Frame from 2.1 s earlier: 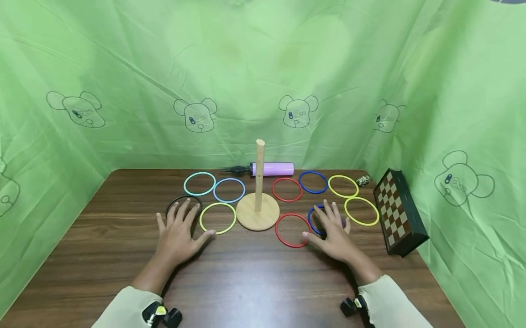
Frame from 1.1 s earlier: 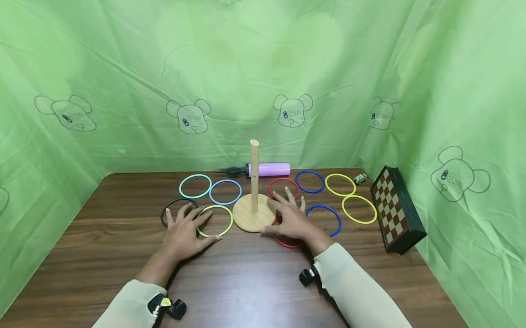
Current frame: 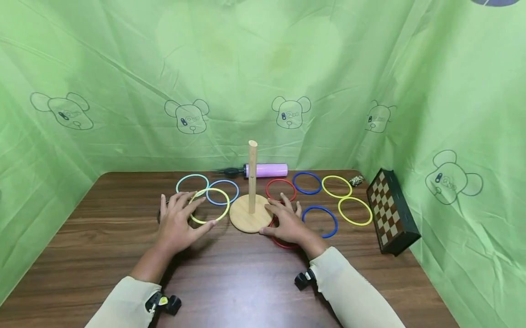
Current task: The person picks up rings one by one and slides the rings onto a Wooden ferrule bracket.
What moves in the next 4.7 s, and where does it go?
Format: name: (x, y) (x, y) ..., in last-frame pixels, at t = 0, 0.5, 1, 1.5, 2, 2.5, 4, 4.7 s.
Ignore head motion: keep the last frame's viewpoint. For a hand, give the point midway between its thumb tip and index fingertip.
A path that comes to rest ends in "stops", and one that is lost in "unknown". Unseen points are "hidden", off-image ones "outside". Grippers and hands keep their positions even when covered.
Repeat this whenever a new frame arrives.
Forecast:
lime green plastic ring: (210, 206) (211, 187) (213, 164) (228, 148) (242, 156) (247, 171) (251, 209) (251, 210)
left hand: (207, 211) (208, 192) (210, 167) (225, 151) (239, 157) (245, 173) (247, 210) (247, 212)

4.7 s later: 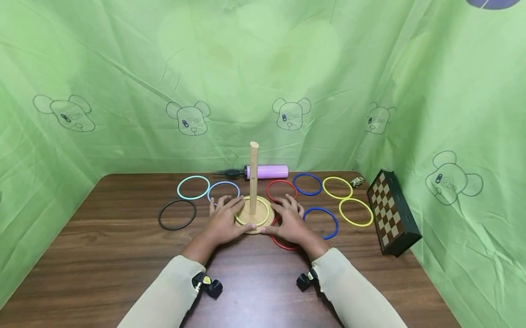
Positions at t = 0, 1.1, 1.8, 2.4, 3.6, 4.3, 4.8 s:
left hand: (248, 213) (245, 212) (223, 196) (223, 196) (223, 197) (223, 193) (222, 187)

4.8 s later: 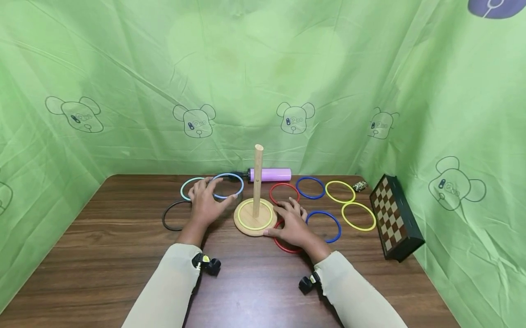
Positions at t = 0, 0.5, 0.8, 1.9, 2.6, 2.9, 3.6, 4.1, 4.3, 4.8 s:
light blue plastic ring: (227, 186) (231, 176) (230, 170) (242, 150) (253, 171) (253, 180) (254, 198) (255, 208) (256, 210) (255, 213)
left hand: (226, 189) (229, 179) (229, 172) (240, 155) (249, 173) (249, 182) (250, 203) (252, 212) stops

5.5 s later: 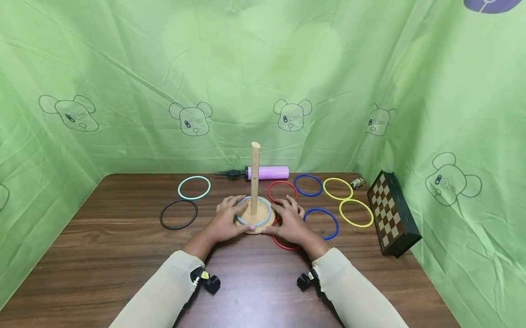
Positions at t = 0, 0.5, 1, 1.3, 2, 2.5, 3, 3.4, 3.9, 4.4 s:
mint turquoise plastic ring: (194, 188) (194, 188) (194, 188) (194, 188) (194, 188) (194, 188) (195, 188) (195, 188) (202, 181) (210, 172)
left hand: (249, 215) (247, 211) (230, 199) (213, 191) (195, 190) (196, 187) (195, 187) (196, 186) (203, 182) (213, 174)

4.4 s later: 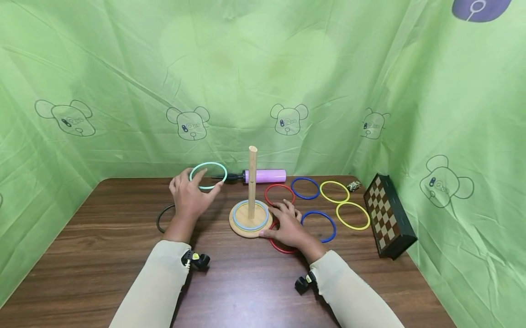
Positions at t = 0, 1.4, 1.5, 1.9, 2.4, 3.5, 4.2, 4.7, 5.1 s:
mint turquoise plastic ring: (208, 176) (225, 148) (229, 147) (240, 155) (247, 177) (251, 207) (252, 211) stops
left hand: (211, 177) (227, 150) (231, 149) (241, 157) (247, 182) (249, 209) (249, 214) stops

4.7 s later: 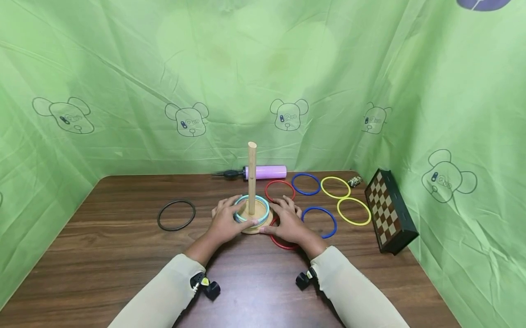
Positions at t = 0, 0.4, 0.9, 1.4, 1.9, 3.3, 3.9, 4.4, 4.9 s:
left hand: (249, 211) (249, 213) (249, 215) (250, 215) (251, 214) (186, 209) (180, 215) stops

